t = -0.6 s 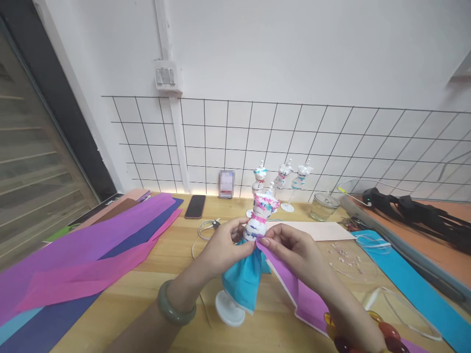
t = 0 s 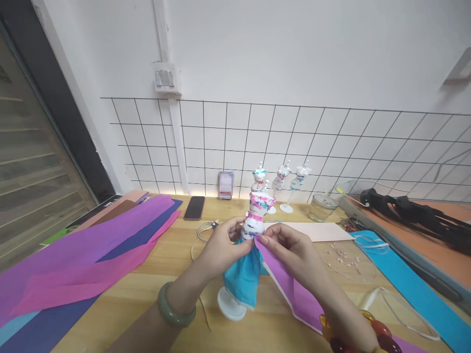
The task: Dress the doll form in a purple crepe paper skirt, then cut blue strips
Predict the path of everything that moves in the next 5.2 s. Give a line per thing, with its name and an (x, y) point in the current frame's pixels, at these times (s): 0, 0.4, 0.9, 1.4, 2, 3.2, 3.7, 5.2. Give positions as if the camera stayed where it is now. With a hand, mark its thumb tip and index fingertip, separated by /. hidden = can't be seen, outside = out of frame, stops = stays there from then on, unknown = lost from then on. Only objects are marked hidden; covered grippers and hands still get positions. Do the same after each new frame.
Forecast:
doll form with blue skirt: (247, 249) (248, 249) (248, 251) (249, 250) (250, 249) (247, 245) (240, 243) (244, 247)
purple crepe paper strip with white edge: (290, 284) (290, 285) (290, 285) (292, 286) (292, 286) (277, 278) (268, 273) (265, 273)
left hand: (260, 242)/(257, 221) (261, 243)/(260, 224) (260, 244)/(259, 224) (260, 244)/(260, 225) (258, 243)/(260, 223) (252, 238)/(253, 222) (244, 232)/(246, 221) (250, 243)/(252, 223)
right hand: (261, 238)/(263, 243) (261, 238)/(265, 243) (260, 239)/(264, 245) (261, 239)/(266, 247) (260, 238)/(266, 246) (257, 245)/(257, 246) (253, 245)/(256, 244) (255, 248)/(249, 253)

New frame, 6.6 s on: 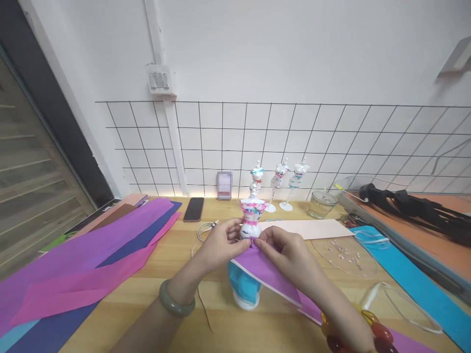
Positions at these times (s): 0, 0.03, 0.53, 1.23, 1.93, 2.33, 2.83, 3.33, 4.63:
doll form with blue skirt: (249, 249) (250, 249) (249, 249) (247, 247) (245, 244) (246, 246) (248, 248) (250, 249) (227, 245)
purple crepe paper strip with white edge: (268, 272) (268, 272) (268, 271) (269, 270) (268, 267) (268, 268) (265, 265) (262, 266) (234, 243)
left hand: (254, 242)/(255, 225) (254, 242)/(255, 225) (255, 240)/(253, 226) (253, 240)/(252, 226) (252, 236)/(250, 221) (254, 238)/(251, 222) (257, 242)/(253, 224) (257, 240)/(252, 227) (236, 220)/(231, 214)
right hand: (258, 241)/(261, 249) (258, 241)/(261, 249) (259, 240)/(262, 248) (260, 241)/(256, 247) (259, 240)/(257, 246) (260, 243)/(253, 247) (261, 240)/(260, 245) (260, 240)/(263, 241) (245, 273)/(228, 267)

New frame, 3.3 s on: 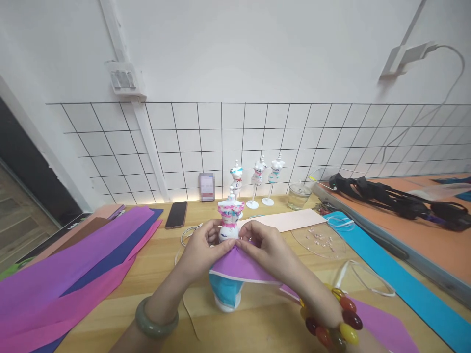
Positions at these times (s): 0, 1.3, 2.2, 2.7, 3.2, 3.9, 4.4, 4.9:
doll form with blue skirt: (229, 250) (206, 249) (219, 250) (222, 251) (223, 252) (221, 250) (225, 251) (227, 252)
purple crepe paper strip with white edge: (241, 266) (213, 247) (238, 267) (239, 269) (238, 269) (237, 266) stops
left hand: (235, 240)/(231, 227) (214, 223)/(210, 217) (226, 233)/(229, 220) (231, 239)/(234, 220) (234, 242)/(236, 222) (232, 238)/(227, 218) (234, 240)/(229, 219) (235, 239)/(233, 223)
right hand: (239, 240)/(242, 240) (224, 276)/(206, 273) (233, 241)/(235, 250) (231, 242)/(237, 249) (232, 243)/(243, 252) (237, 241)/(232, 247) (236, 240)/(236, 242) (235, 240)/(238, 240)

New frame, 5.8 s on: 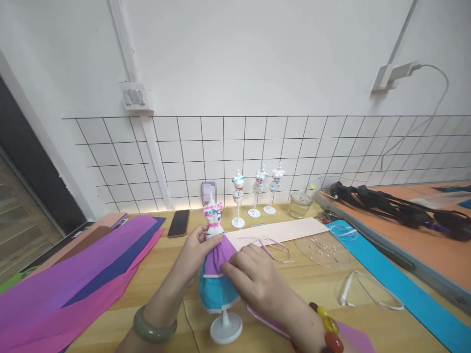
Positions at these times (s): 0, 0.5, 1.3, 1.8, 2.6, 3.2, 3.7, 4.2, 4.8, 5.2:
doll form with blue skirt: (218, 259) (216, 259) (219, 266) (219, 263) (221, 263) (224, 264) (225, 265) (225, 266) (218, 267) (217, 269)
purple crepe paper strip with white edge: (220, 257) (223, 263) (229, 281) (233, 280) (238, 281) (238, 283) (238, 284) (236, 284) (226, 268) (218, 261)
left hand: (224, 233)/(220, 229) (226, 235)/(226, 227) (228, 244)/(229, 225) (230, 252)/(231, 225) (231, 254)/(231, 226) (233, 259)/(235, 229) (235, 263)/(235, 228) (234, 255)/(234, 229) (228, 241)/(224, 229) (222, 235)/(221, 231)
right hand: (233, 268)/(225, 273) (236, 259)/(228, 254) (233, 258)/(234, 262) (234, 254)/(233, 259) (236, 258)/(232, 263) (234, 254)/(238, 261) (234, 256)/(238, 261) (233, 256)/(242, 260) (235, 257)/(234, 243) (233, 275)/(217, 273)

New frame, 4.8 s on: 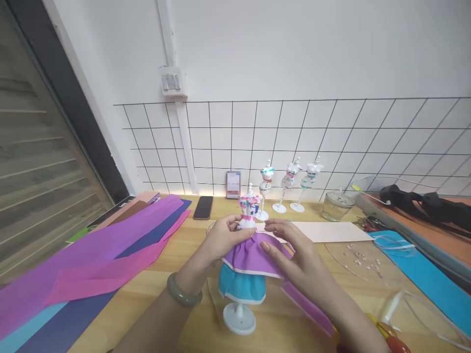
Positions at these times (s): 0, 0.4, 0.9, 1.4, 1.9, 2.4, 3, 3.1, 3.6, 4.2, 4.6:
doll form with blue skirt: (245, 253) (244, 254) (241, 251) (245, 257) (250, 259) (258, 262) (256, 261) (255, 260) (257, 262) (256, 257) (260, 258)
purple crepe paper strip with white edge: (254, 256) (246, 248) (246, 251) (254, 278) (259, 284) (264, 281) (261, 279) (259, 278) (264, 285) (264, 275) (267, 274)
left hand: (257, 230)/(252, 218) (252, 224)/(248, 219) (251, 223)/(250, 215) (256, 240)/(263, 226) (262, 248)/(269, 232) (265, 246)/(273, 228) (263, 254)/(265, 224) (263, 254)/(265, 225) (265, 258)/(266, 227) (263, 248)/(261, 220) (267, 251)/(266, 222)
right hand: (265, 248)/(264, 233) (263, 264)/(246, 258) (264, 265)/(253, 247) (265, 243)/(256, 234) (262, 259)/(271, 265) (262, 249)/(275, 261) (264, 251)/(272, 262) (263, 253)/(269, 264) (263, 259)/(282, 273) (269, 253)/(264, 259) (269, 252)/(274, 253)

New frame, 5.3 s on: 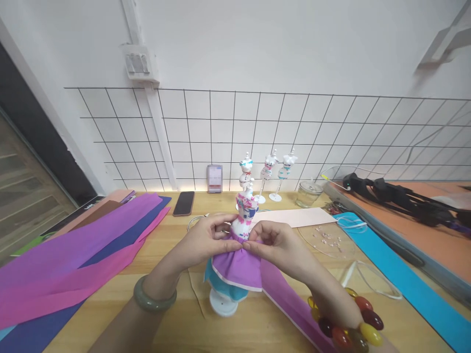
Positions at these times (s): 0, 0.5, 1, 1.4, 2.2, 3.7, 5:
doll form with blue skirt: (237, 251) (235, 252) (224, 246) (221, 246) (233, 246) (234, 246) (239, 246)
purple crepe paper strip with white edge: (242, 269) (238, 268) (224, 242) (222, 238) (236, 261) (239, 259) (243, 260)
left hand: (240, 245)/(241, 215) (246, 244)/(244, 224) (231, 216)/(228, 215) (227, 213)/(228, 212) (236, 234)/(240, 216) (239, 241)/(248, 221) (240, 244)/(246, 218)
right hand: (241, 244)/(249, 244) (240, 244)/(251, 246) (235, 252)/(230, 244) (234, 261)/(224, 265) (236, 241)/(242, 244) (239, 241)/(241, 247) (242, 242)/(246, 246)

